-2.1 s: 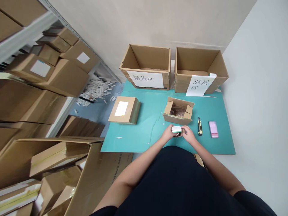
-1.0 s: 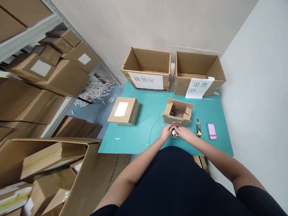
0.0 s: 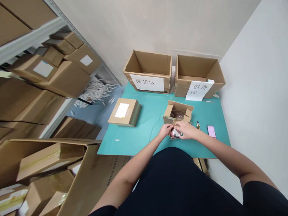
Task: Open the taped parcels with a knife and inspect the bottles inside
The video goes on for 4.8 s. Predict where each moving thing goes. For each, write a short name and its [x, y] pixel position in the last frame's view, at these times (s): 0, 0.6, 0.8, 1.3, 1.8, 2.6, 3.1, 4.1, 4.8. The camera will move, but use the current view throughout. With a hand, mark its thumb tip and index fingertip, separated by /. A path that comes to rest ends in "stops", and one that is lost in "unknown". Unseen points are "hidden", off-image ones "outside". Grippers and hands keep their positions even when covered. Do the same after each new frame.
pink bottle with silver lid: [176, 133] [181, 128] [181, 126] [179, 123] [180, 127] [177, 126] [178, 126] [179, 129] [176, 126]
small white and green product box: [172, 136] [172, 128] stops
left hand: [173, 126]/[174, 129] [170, 127]/[171, 122] [166, 126]/[167, 119] [179, 132]/[176, 120] [177, 134]/[179, 125] [178, 136]/[175, 124] [178, 136]/[177, 126] [175, 136]/[181, 130] [177, 137]/[174, 126]
right hand: [180, 135]/[176, 132] [185, 126]/[184, 115] [185, 122]/[185, 112] [186, 114]/[183, 107] [188, 118]/[181, 112] [181, 121]/[179, 115] [183, 119]/[180, 113] [187, 120]/[180, 116] [180, 122]/[178, 116]

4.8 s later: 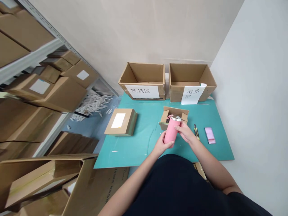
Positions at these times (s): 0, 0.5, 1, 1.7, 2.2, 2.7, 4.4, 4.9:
small white and green product box: [166, 134] [166, 134] [166, 134] [166, 134] [166, 134] hidden [168, 140] [168, 140]
left hand: [173, 142]/[170, 131] [173, 142]/[173, 132] [170, 142]/[176, 136] [172, 145]/[176, 136] [170, 143]/[175, 136] [169, 141]/[172, 131] [166, 134]/[167, 134] [166, 133]/[165, 134]
right hand: [174, 127]/[173, 121] [177, 126]/[174, 122] [178, 127]/[174, 122] [178, 128]/[174, 123] [178, 126]/[172, 123] [173, 126]/[171, 116] [172, 139]/[179, 128] [174, 142]/[178, 130]

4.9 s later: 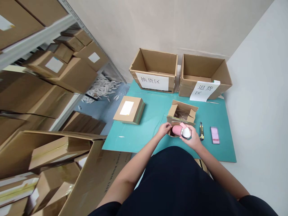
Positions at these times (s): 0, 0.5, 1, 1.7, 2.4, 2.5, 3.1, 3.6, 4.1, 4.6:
pink bottle with silver lid: [181, 131] [181, 130] [176, 133] [174, 132] [176, 132] [176, 133] hidden hidden hidden hidden
left hand: [172, 127]/[171, 127] [172, 126]/[172, 128] [173, 126]/[172, 128] [172, 127]/[172, 128] [172, 128]/[172, 127] [172, 131]/[172, 128] [173, 132]/[174, 127] [172, 136]/[174, 132] [173, 137]/[174, 135] [172, 138]/[174, 129]
right hand: [180, 137]/[186, 126] [179, 135]/[185, 125] [176, 137]/[175, 127] [175, 137]/[172, 127] [179, 134]/[176, 129] [180, 134]/[176, 132] [180, 132]/[179, 127] [179, 136]/[176, 135] stops

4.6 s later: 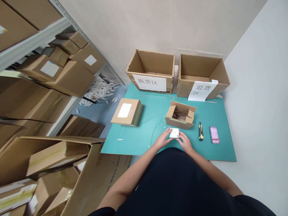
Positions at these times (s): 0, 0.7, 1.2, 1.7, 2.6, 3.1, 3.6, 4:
small white and green product box: [174, 133] [174, 133] [173, 134] [188, 106] [185, 73] [183, 82] [183, 79] [183, 77]
left hand: [171, 140]/[173, 130] [172, 140]/[172, 127] [172, 141]/[172, 130] [183, 114]/[183, 96] [184, 70]/[183, 66] unknown
right hand: [177, 139]/[176, 137] [175, 139]/[176, 131] [175, 142]/[174, 128] [189, 114]/[188, 98] [186, 78]/[187, 69] [183, 85]/[181, 80] [182, 82]/[182, 82] [194, 80]/[191, 78]

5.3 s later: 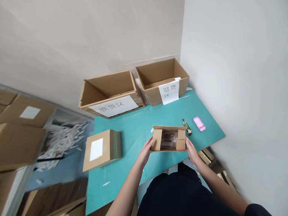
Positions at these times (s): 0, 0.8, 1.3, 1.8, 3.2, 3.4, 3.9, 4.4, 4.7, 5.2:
open cardboard parcel with bubble wrap: [168, 139] [211, 209] [218, 213] [213, 192] [207, 185] [207, 185] hidden hidden hidden hidden
left hand: [153, 139]/[154, 136] [206, 195]/[205, 188] [217, 198]/[214, 196] [210, 183]/[206, 178] [205, 179]/[203, 174] [188, 165]/[188, 161] [154, 154]/[156, 150] [159, 148]/[159, 146] [158, 148]/[158, 146] [148, 153]/[149, 151]
right hand: [187, 140]/[184, 135] outside outside [220, 209]/[219, 209] [227, 201]/[222, 192] [217, 186]/[212, 178] [187, 150]/[188, 144] [194, 131]/[198, 127] [193, 129]/[198, 126] [181, 134]/[181, 130]

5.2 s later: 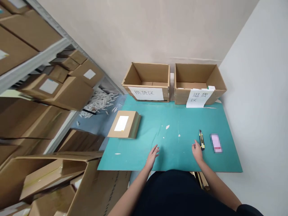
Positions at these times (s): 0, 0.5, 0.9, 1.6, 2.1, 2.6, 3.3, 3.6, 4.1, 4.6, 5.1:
taped cardboard parcel with white labels: [125, 124] [125, 124] [126, 126] [152, 134] [170, 139] [170, 146] [172, 152] [174, 138] [174, 135] [173, 146] [174, 144]
left hand: [157, 147]/[157, 145] [124, 145]/[125, 144] [118, 138]/[118, 139] [140, 140]/[142, 137] [158, 147]/[156, 138] [154, 143]/[157, 140] [161, 144]/[161, 141] [161, 142]/[159, 135] [162, 137]/[162, 132] [160, 143]/[161, 139] [162, 150]/[160, 139]
right hand: [193, 145]/[193, 140] [158, 134]/[158, 133] [135, 112]/[138, 109] [165, 132]/[167, 130] [183, 147]/[185, 145] [184, 141]/[183, 138] [186, 147]/[185, 143] [191, 140]/[188, 137] [185, 140]/[187, 133] [187, 142]/[185, 140] [191, 143]/[190, 139]

